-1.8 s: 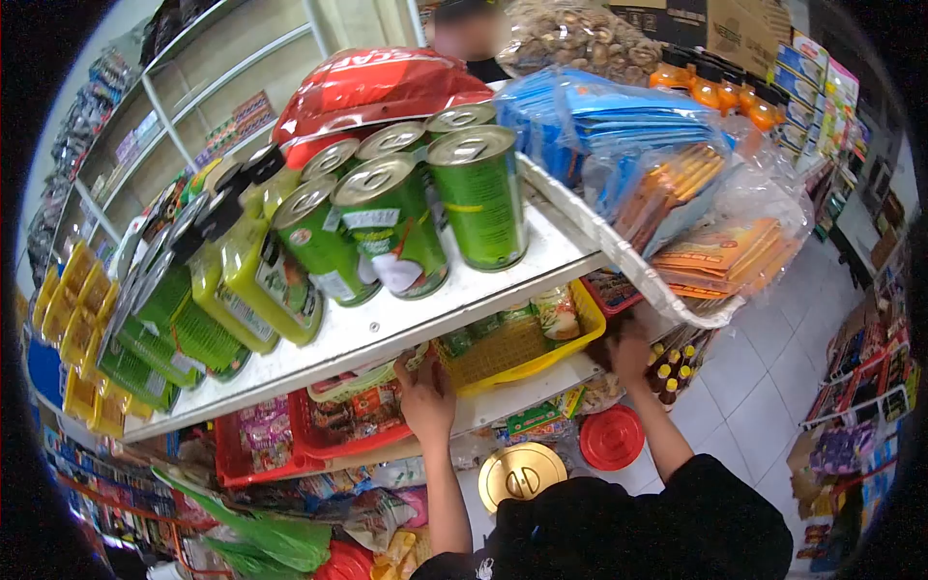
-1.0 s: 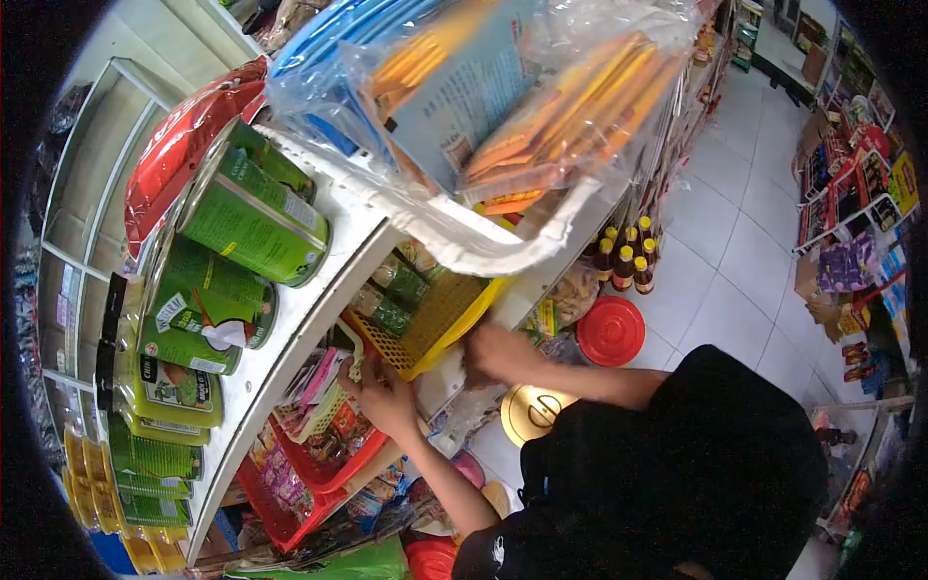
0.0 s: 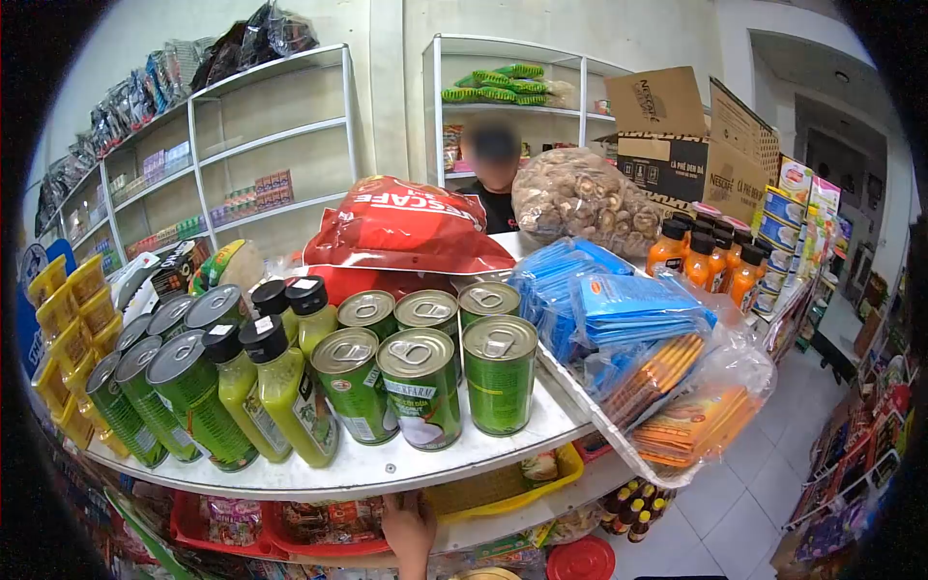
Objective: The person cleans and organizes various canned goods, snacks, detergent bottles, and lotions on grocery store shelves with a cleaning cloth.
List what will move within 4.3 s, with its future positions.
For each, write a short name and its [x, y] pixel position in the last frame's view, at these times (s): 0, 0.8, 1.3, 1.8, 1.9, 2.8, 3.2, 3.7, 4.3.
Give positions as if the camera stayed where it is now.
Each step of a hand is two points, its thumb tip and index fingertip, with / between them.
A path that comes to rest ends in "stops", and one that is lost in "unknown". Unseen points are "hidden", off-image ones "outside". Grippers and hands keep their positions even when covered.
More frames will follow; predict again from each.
brown cleaning cloth: hidden hidden hidden hidden hidden hidden [533, 518] [543, 508] [519, 489]
left hand: [426, 506]/[413, 488] [433, 483]/[420, 465] [427, 473]/[413, 456] [426, 473]/[413, 456] [426, 474]/[413, 458] [420, 492]/[409, 477] [427, 506]/[414, 490] [429, 498]/[407, 480] [428, 500]/[423, 490]
right hand: [467, 574]/[458, 566] [520, 485]/[524, 469] [510, 472]/[513, 458] [509, 471]/[511, 458] [509, 471]/[511, 459] [514, 481]/[514, 472] [541, 469]/[543, 465] [524, 452]/[522, 439] [518, 486]/[532, 484]

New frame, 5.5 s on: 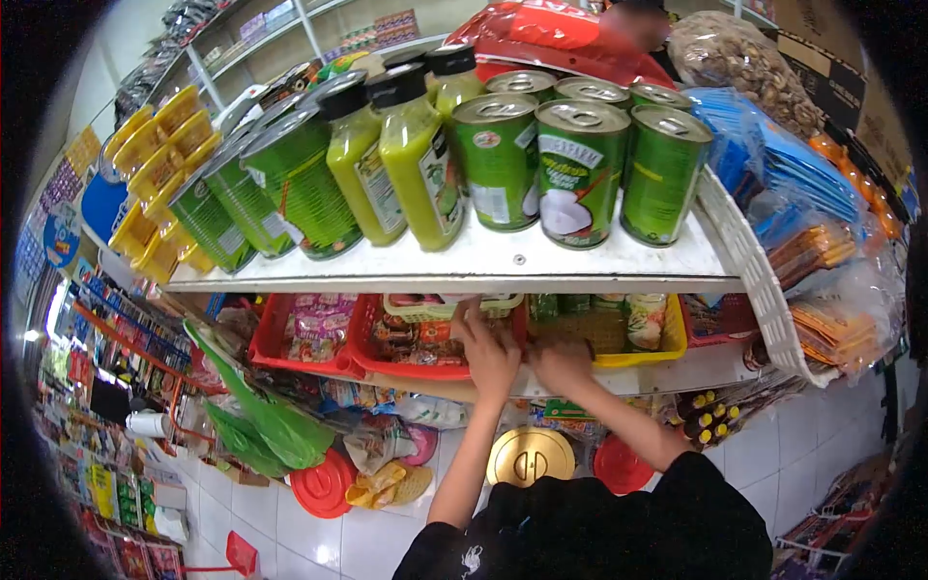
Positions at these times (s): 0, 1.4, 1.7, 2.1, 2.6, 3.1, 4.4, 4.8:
brown cleaning cloth: [539, 357] [627, 329] [622, 332] [626, 330] [629, 327] [625, 327] [631, 326] [430, 386]
pink agar-agar packet: hidden hidden hidden hidden hidden hidden [328, 329] [346, 362]
left hand: [497, 327]/[477, 298] outside outside outside outside [309, 561]/[333, 555] [293, 312]/[298, 316] [306, 347]/[313, 350]
right hand: [530, 353]/[542, 353] [637, 318]/[652, 316] [634, 320]/[650, 316] [640, 318]/[657, 317] [642, 314]/[663, 309] [642, 316]/[658, 308] [654, 321]/[662, 316] [431, 395]/[451, 362]

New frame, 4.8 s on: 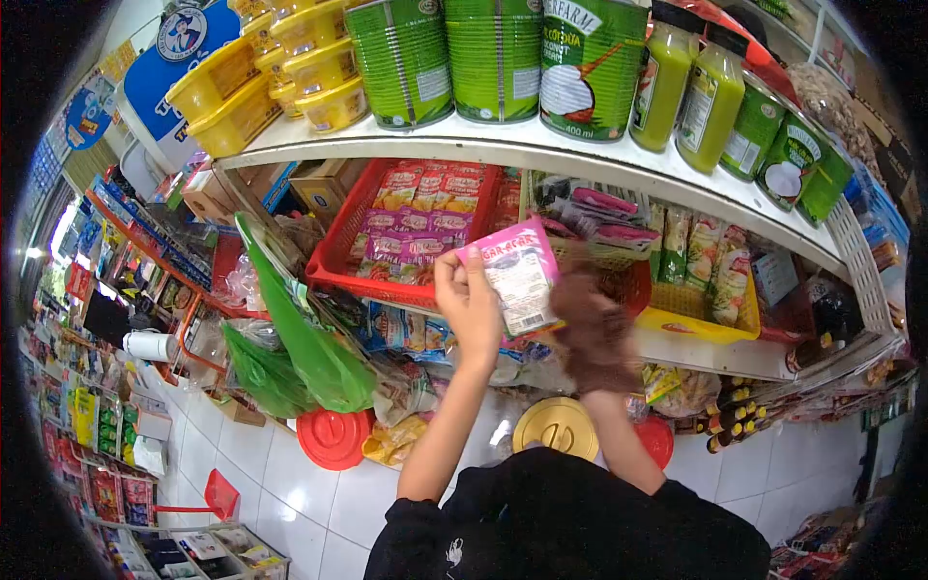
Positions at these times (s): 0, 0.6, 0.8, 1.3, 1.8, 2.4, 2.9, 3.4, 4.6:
brown cleaning cloth: [589, 319] [523, 319] [532, 327] [479, 378] [546, 340] [532, 392] [534, 406] [550, 397] [599, 356]
pink agar-agar packet: [516, 275] [462, 315] [463, 328] [461, 327] [485, 364] [496, 362] [465, 360] [571, 363] [480, 309]
left hand: [465, 250]/[468, 256] [478, 349]/[474, 333] [472, 357]/[470, 341] [491, 398]/[481, 378] [477, 401]/[484, 381] [532, 385]/[509, 337] [473, 359]/[458, 329] [576, 389]/[561, 319] [478, 346]/[477, 342]
right hand: [596, 327]/[610, 297] [518, 325]/[519, 307] [527, 330]/[529, 311] [478, 405]/[468, 350] [545, 331]/[532, 328] [556, 439]/[519, 362] [528, 426]/[514, 361] [535, 426]/[523, 367] [593, 343]/[595, 326]

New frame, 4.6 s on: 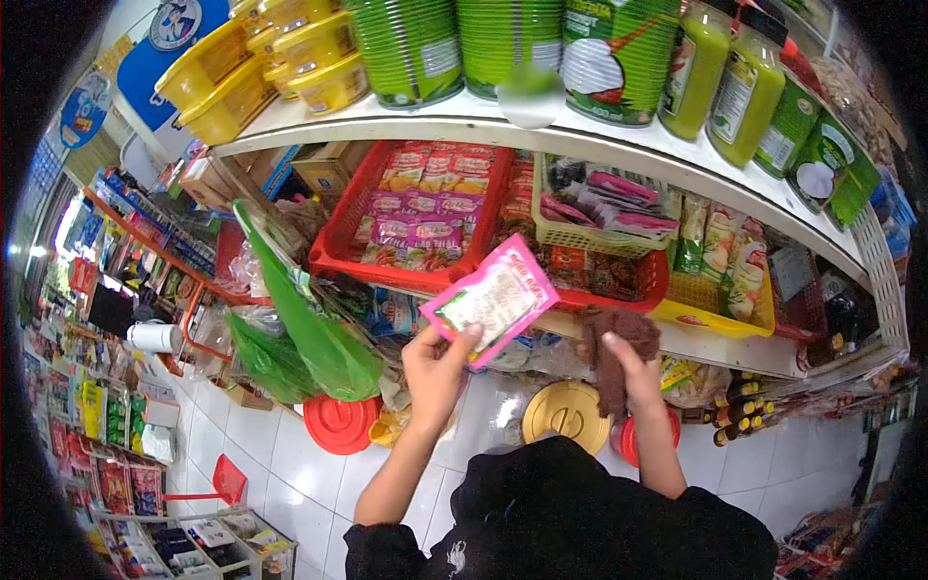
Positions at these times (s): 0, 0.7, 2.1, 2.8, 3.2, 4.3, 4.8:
brown cleaning cloth: [615, 352] [622, 352] [586, 424] [616, 368] [577, 373] [647, 356] [604, 362]
pink agar-agar packet: [492, 302] [587, 359] [600, 374] [573, 359] [552, 328] [578, 352] [562, 333]
left hand: [489, 341]/[488, 336] [597, 404]/[568, 341] [591, 402]/[602, 371] [564, 378]/[554, 364] [544, 354]/[530, 345] [576, 382]/[574, 372] [556, 376]/[551, 356]
right hand: [610, 338]/[612, 320] [630, 357]/[591, 321] [574, 388]/[557, 368] [590, 367]/[585, 337] [557, 371]/[559, 357] [656, 347]/[639, 337] [597, 356]/[605, 331]

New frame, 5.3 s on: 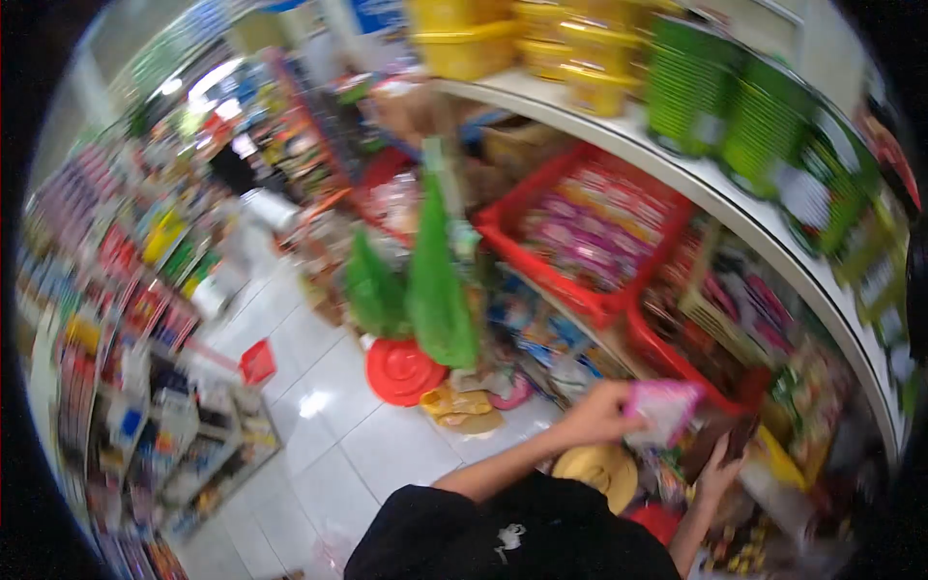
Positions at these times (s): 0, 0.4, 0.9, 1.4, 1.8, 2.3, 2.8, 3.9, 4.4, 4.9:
brown cleaning cloth: [721, 442] [805, 444] [799, 442] [797, 445] [799, 447] [737, 463] [642, 473] [631, 447] [591, 469] [649, 470]
pink agar-agar packet: [661, 412] [703, 328] [732, 302] [735, 305] [735, 305] hidden hidden hidden hidden hidden
pink agar-agar packet: hidden hidden hidden hidden hidden [716, 429] [666, 424] [640, 411] [626, 395] [635, 406]
left hand: [649, 427]/[646, 411] [689, 328]/[709, 316] [725, 308]/[733, 287] [731, 291]/[736, 280] [729, 262]/[729, 248] [700, 445]/[696, 435] [679, 442]/[674, 394] [641, 409]/[654, 367] [638, 424]/[629, 372] [627, 415]/[631, 407]
right hand: [727, 439]/[736, 432] [807, 435]/[811, 439] [806, 435]/[815, 439] stops

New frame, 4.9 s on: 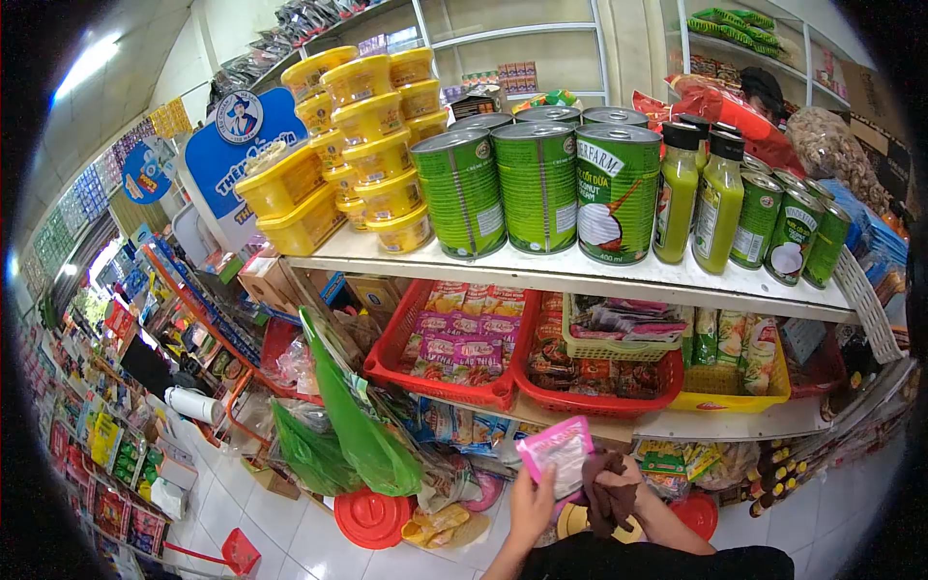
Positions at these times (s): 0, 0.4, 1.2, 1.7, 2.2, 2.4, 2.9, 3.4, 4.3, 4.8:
brown cleaning cloth: [608, 493] [584, 501] [602, 491] [617, 493] [641, 479] [639, 478] [716, 445] [704, 452] [703, 454] [547, 423]
pink agar-agar packet: [557, 455] [549, 476] [572, 441] [628, 439] [630, 437] [612, 448] [603, 325] [609, 327] hidden hidden
white gelatin powder packet: hidden hidden hidden hidden hidden hidden hidden hidden [558, 386] [561, 450]
left hand: [551, 466]/[553, 458] [536, 471]/[543, 466] [574, 472]/[560, 450] [608, 455]/[604, 432] [612, 454]/[603, 421] [607, 448]/[601, 420] [581, 320]/[584, 313] [603, 326]/[601, 312] [500, 357]/[504, 364] [598, 470]/[585, 448]
right hand: [598, 474]/[588, 469] [568, 494]/[554, 464] [597, 467]/[590, 461] [652, 460]/[616, 448] [631, 474]/[636, 457] [631, 480]/[637, 458] [714, 436]/[722, 428] [720, 428]/[737, 417] [718, 423]/[724, 418] [560, 463]/[566, 413]

